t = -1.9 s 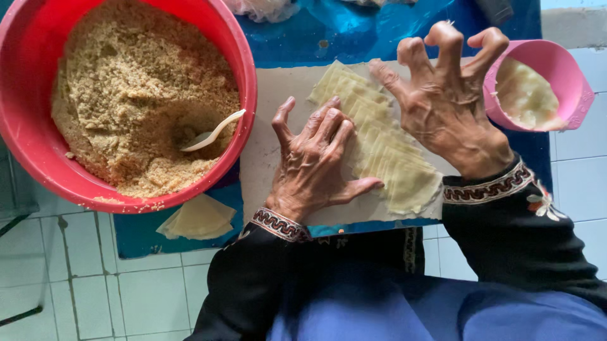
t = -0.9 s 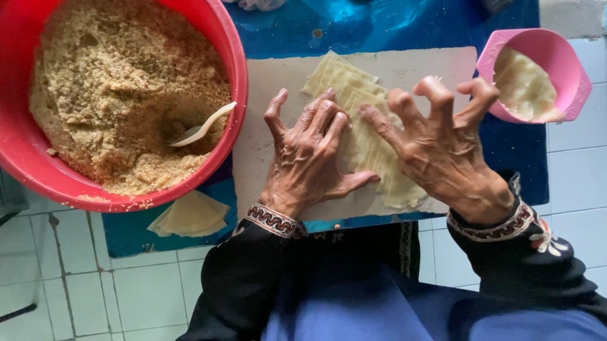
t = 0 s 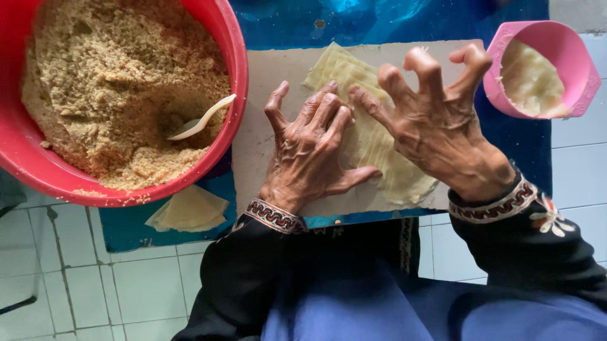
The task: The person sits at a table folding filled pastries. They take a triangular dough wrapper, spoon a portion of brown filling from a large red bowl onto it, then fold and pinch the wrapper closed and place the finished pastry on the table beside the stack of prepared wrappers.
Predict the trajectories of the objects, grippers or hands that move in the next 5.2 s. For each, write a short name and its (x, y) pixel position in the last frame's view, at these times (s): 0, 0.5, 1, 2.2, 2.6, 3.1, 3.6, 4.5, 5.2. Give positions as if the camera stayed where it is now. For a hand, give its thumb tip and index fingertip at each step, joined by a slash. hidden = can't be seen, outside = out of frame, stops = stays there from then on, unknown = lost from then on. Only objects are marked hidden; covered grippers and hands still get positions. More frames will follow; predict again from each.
left hand: (380, 172)/(346, 112) (381, 172)/(345, 112) (377, 170)/(343, 115) (380, 175)/(340, 117) (384, 177)/(342, 118) (363, 159)/(335, 115) (362, 183)/(358, 154) (378, 227)/(368, 185) (383, 227)/(369, 186)
right hand: (387, 104)/(365, 92) (445, 150)/(398, 136) (406, 112)/(377, 100) (447, 206)/(423, 186) (432, 213)/(414, 192) (409, 200)/(400, 184) (399, 201)/(394, 182) (429, 158)/(410, 142) (427, 147)/(419, 139)

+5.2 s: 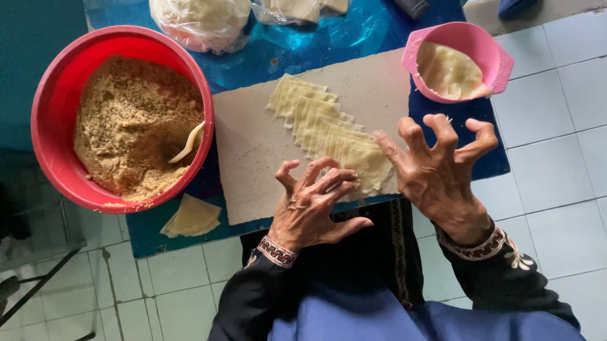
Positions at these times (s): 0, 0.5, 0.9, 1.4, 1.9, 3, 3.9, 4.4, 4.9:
left hand: (370, 222)/(353, 187) (372, 220)/(353, 185) (372, 219)/(353, 184) (374, 218)/(355, 180) (370, 220)/(352, 183) (176, 228)/(134, 225) (159, 252)/(139, 217) (237, 255)/(208, 244) (286, 254)/(266, 238)
right hand: (396, 144)/(388, 138) (403, 154)/(386, 148) (376, 143)/(371, 135) (407, 150)/(393, 142) (429, 149)/(431, 134) (438, 160)/(445, 141) (444, 126)/(451, 105) (493, 126)/(457, 109) (520, 185)/(452, 149)

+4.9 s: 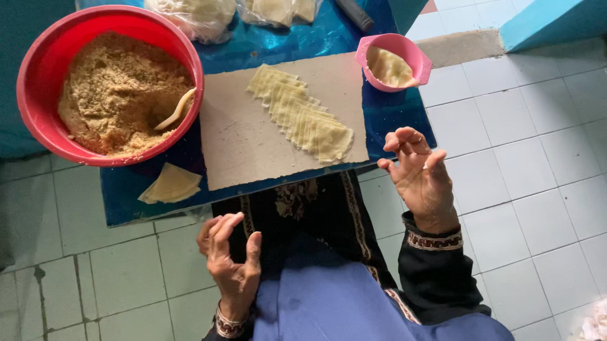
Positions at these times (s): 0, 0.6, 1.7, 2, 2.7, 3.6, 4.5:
left hand: (259, 232)/(240, 215) (289, 219)/(354, 196) (264, 230)/(320, 181) (331, 196)/(313, 157) (327, 186)/(315, 157) (337, 200)/(337, 160) (341, 207)/(337, 169)
right hand: (445, 152)/(397, 131) (367, 194)/(346, 145) (342, 200)/(349, 195) (360, 163)/(349, 154) (361, 158)/(358, 155) (346, 164)/(347, 159) (359, 161)/(364, 160)

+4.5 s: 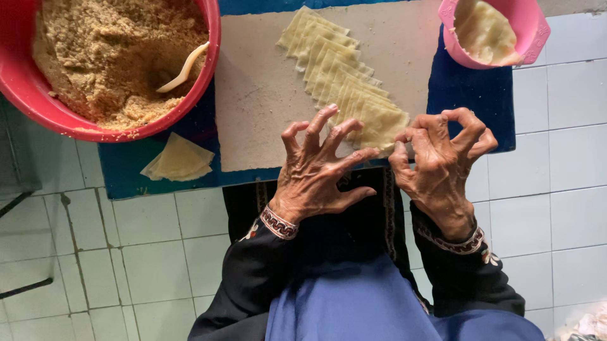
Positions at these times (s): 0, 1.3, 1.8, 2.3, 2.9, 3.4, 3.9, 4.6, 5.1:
small dough scrap: hidden hidden hidden hidden (408, 143) (416, 164) (232, 172) (271, 33) (279, 54)
left hand: (370, 196)/(374, 153) (371, 201)/(375, 153) (374, 200)/(377, 153) (374, 201)/(375, 154) (377, 202)/(377, 154) (374, 197)/(380, 155) (330, 134)/(317, 94) (344, 139)/(315, 99) (350, 137)/(322, 98)
right hand: (400, 143)/(407, 144) (395, 143)/(402, 148) (397, 142)/(407, 145) (409, 152)/(414, 148) (425, 148)/(426, 149) (430, 175)/(423, 164) (283, 171)/(258, 159) (309, 50)/(301, 33) (317, 53)/(306, 47)

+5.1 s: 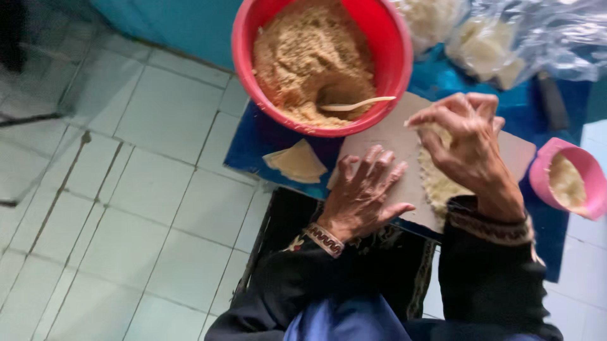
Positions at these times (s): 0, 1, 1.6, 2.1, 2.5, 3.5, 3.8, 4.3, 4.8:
white plastic spoon: (356, 105) (356, 105) (356, 105) (356, 105) (356, 105) (356, 105) (356, 105) (361, 106) (372, 98)
triangular dough wrapper: hidden hidden (443, 218) (444, 207) (487, 174) (380, 188) stops
small dough scrap: (407, 124) (242, 133) stops
left hand: (407, 209)/(399, 167) (394, 208)/(400, 167) (372, 207)/(378, 161) (384, 239)/(404, 198) (401, 255)/(423, 218) (354, 202)/(356, 194) (361, 197)/(353, 192) (369, 194)/(365, 163) (374, 192)/(371, 161)
right hand: (419, 134)/(412, 126) (393, 212)/(394, 198) (446, 232)/(446, 226) (449, 211)/(454, 206) (493, 176)/(492, 173) (380, 216)/(384, 208) (400, 195)/(407, 183) (375, 106)/(382, 100) (399, 97)/(403, 99)

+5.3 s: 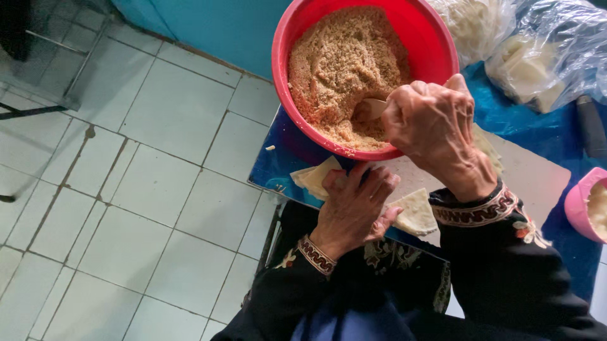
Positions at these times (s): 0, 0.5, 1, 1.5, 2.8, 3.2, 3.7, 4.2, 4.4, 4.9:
white plastic spoon: (381, 108) (433, 136) (437, 219) (427, 223) (400, 137) (376, 127) stops
left hand: (396, 212)/(395, 178) (390, 216)/(389, 191) (377, 224)/(380, 207) (371, 218)/(377, 205) (371, 207)/(370, 195) (372, 209)/(374, 202) (367, 212)/(374, 203) (375, 210)/(381, 197) (382, 212)/(388, 199) (381, 216)/(395, 198)
right hand: (392, 100)/(402, 113) (465, 129)/(452, 127) (454, 229)/(449, 221) (441, 240)/(436, 227) (420, 153)/(424, 138) (424, 197)/(427, 189) (408, 228)/(414, 226) (408, 232)/(416, 227) (409, 231)/(420, 225) (396, 231)/(403, 216)

